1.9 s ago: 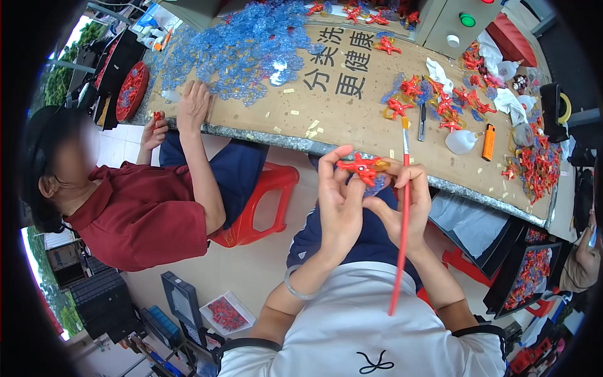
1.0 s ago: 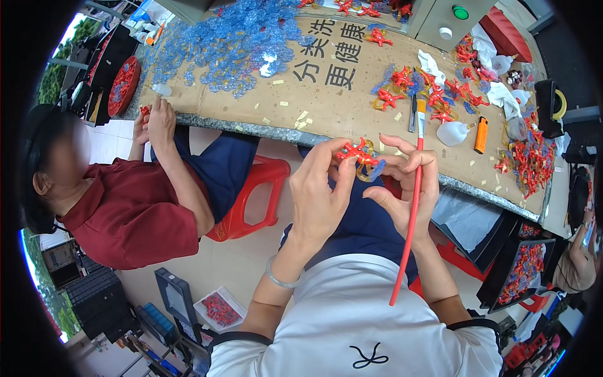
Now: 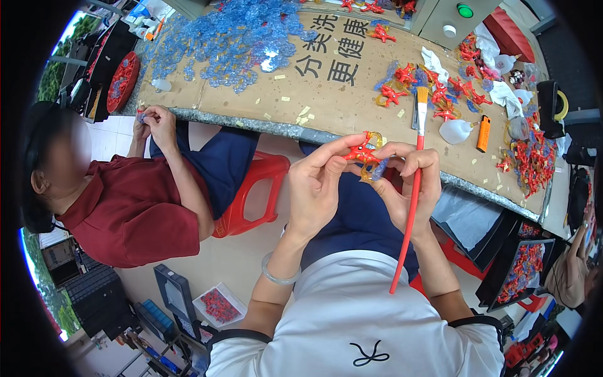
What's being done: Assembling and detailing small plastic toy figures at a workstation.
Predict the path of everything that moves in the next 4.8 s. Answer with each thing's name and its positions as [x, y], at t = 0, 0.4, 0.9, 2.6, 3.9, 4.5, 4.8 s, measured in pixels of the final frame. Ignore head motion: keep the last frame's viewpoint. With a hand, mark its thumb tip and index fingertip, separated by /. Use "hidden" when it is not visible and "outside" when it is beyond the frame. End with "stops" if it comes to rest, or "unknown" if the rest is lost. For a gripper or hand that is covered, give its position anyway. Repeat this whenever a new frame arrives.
red starfish toy with yellow and blue parts: [367, 156] [370, 160] [359, 167] [364, 165] [357, 163] [366, 174] [368, 171]
red-handled paintbrush: [415, 193] [432, 200] [420, 197] [412, 200] [427, 197] [430, 191] [435, 197]
left hand: [348, 153]/[359, 135] [350, 156]/[352, 147] [343, 156]/[344, 168] [352, 162]/[352, 153] [342, 161]/[347, 162] [345, 165]/[355, 160] [361, 183]/[360, 142]
right hand: [369, 178]/[404, 169] [386, 171]/[403, 161] [376, 168]/[386, 168] [363, 189]/[399, 168] [375, 168]/[399, 155] [389, 159]/[395, 163] [394, 162]/[401, 166]

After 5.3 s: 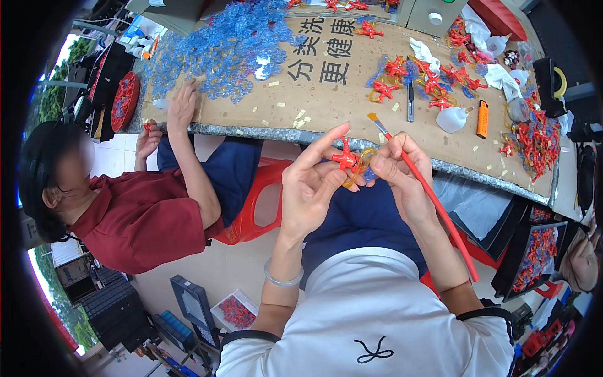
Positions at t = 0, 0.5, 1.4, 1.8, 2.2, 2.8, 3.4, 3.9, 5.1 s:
red starfish toy with yellow and blue parts: [354, 164] [337, 174] [316, 163] [353, 157] [350, 161] [342, 154] [336, 153] [336, 156] [336, 159]
red-handled paintbrush: [432, 196] [417, 170] [303, 84] stops
white plastic glue bottle: [452, 119] [452, 119] [452, 119] [452, 119] [458, 130] [405, 192] [396, 194] [395, 199] [460, 121]
left hand: [348, 169]/[343, 126] [328, 203]/[332, 144] [310, 179]/[318, 140] [359, 185]/[352, 139] [343, 188]/[348, 143] [331, 178]/[341, 132] [325, 178]/[335, 130] [331, 176]/[335, 133] [337, 199]/[329, 142]
right hand: [376, 159]/[398, 157] [360, 157]/[368, 155] [358, 115]/[380, 88] [434, 125]/[469, 115] [442, 128]/[459, 112] [383, 206]/[411, 170] [376, 202]/[398, 170] [380, 205]/[396, 176] [451, 126]/[462, 111]

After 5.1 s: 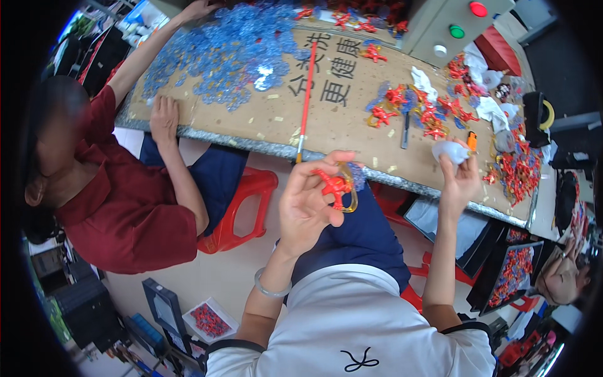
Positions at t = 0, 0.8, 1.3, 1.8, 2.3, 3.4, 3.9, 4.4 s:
red starfish toy with yellow and blue parts: [341, 185] [327, 184] [327, 181] [327, 181] [329, 178] [340, 182] [342, 185] [344, 201]
left hand: [342, 225]/[333, 166] [354, 196]/[320, 186] [310, 193]/[303, 171] [315, 188]/[318, 182] [316, 188]/[316, 185] [330, 195]/[325, 192] [339, 196]/[337, 202] [338, 206]/[327, 194]
right hand: [442, 156]/[454, 142] [349, 194]/[342, 190] [341, 193]/[337, 185] [340, 193]/[336, 182] [343, 190]/[339, 180] [351, 197]/[353, 194] [352, 202]/[367, 178] [349, 215]/[360, 193]

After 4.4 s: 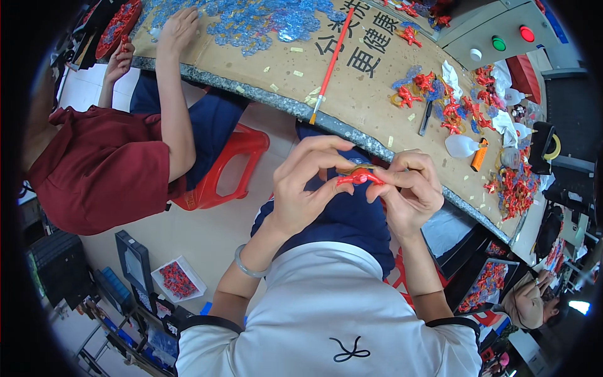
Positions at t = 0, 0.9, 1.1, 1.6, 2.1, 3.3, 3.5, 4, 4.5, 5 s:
red starfish toy with yellow and blue parts: [360, 173] [364, 205] [375, 188] [396, 137] [378, 161] [375, 188] [374, 186] [373, 184] [376, 186] [378, 183]
left hand: [353, 178]/[343, 162] [356, 198]/[355, 199] [369, 177]/[367, 179] [390, 143]/[392, 108] [364, 142]/[377, 129] [368, 176]/[354, 196] [367, 176]/[356, 195] [360, 179]/[349, 192] [362, 179]/[350, 196] [369, 176]/[356, 195]
right hand: [362, 190]/[379, 169] [374, 209]/[382, 198] [388, 184]/[393, 177] [381, 157]/[392, 156] [397, 160]/[388, 142] [378, 172]/[370, 174] [379, 172]/[371, 172] [376, 171]/[367, 173] [378, 171]/[372, 172] [379, 166]/[371, 173]

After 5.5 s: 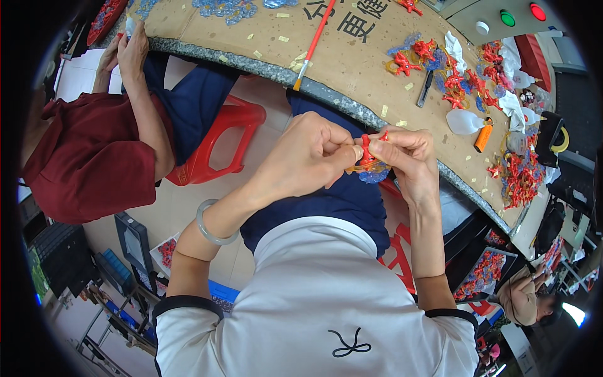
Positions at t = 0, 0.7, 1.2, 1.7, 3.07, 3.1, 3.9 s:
red starfish toy with yellow and blue parts: [369, 160] [377, 176] [372, 173] [364, 161] [362, 157] [362, 157] [361, 146]
left hand: [355, 152]/[342, 171] [359, 171]/[346, 186] [360, 164]/[346, 183] [358, 133]/[344, 169] [337, 141]/[345, 134] [337, 140]/[346, 134] [338, 137]/[337, 145]
right hand: [371, 145]/[365, 142] [378, 172]/[374, 160] [377, 159]/[370, 154] [376, 140]/[357, 152] [376, 164]/[363, 158] [377, 163]/[363, 157] [371, 161]/[375, 143]

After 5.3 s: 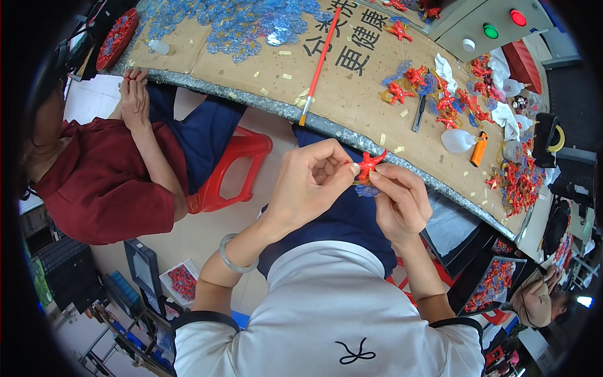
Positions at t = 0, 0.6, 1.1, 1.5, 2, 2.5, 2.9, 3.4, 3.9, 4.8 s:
red starfish toy with yellow and blue parts: [367, 171] [348, 161] [348, 182] [346, 171] [344, 178] [347, 174] [353, 177] [359, 171] [359, 165] [375, 109]
left hand: [350, 168]/[350, 170] [352, 172]/[354, 164] [350, 187]/[343, 160] [343, 172]/[343, 148] [341, 171]/[350, 160] [344, 173]/[352, 162] [352, 178]/[353, 162] [353, 174]/[356, 156] [358, 168]/[360, 162] [368, 112]/[374, 100]
right hand: [374, 182]/[375, 171] [376, 185]/[379, 171] [361, 170]/[359, 164] [363, 166]/[360, 163] [357, 184]/[354, 188] [361, 183]/[356, 186] [366, 186]/[363, 192] [369, 179]/[367, 188] [369, 174]/[370, 187] [388, 118]/[382, 133]

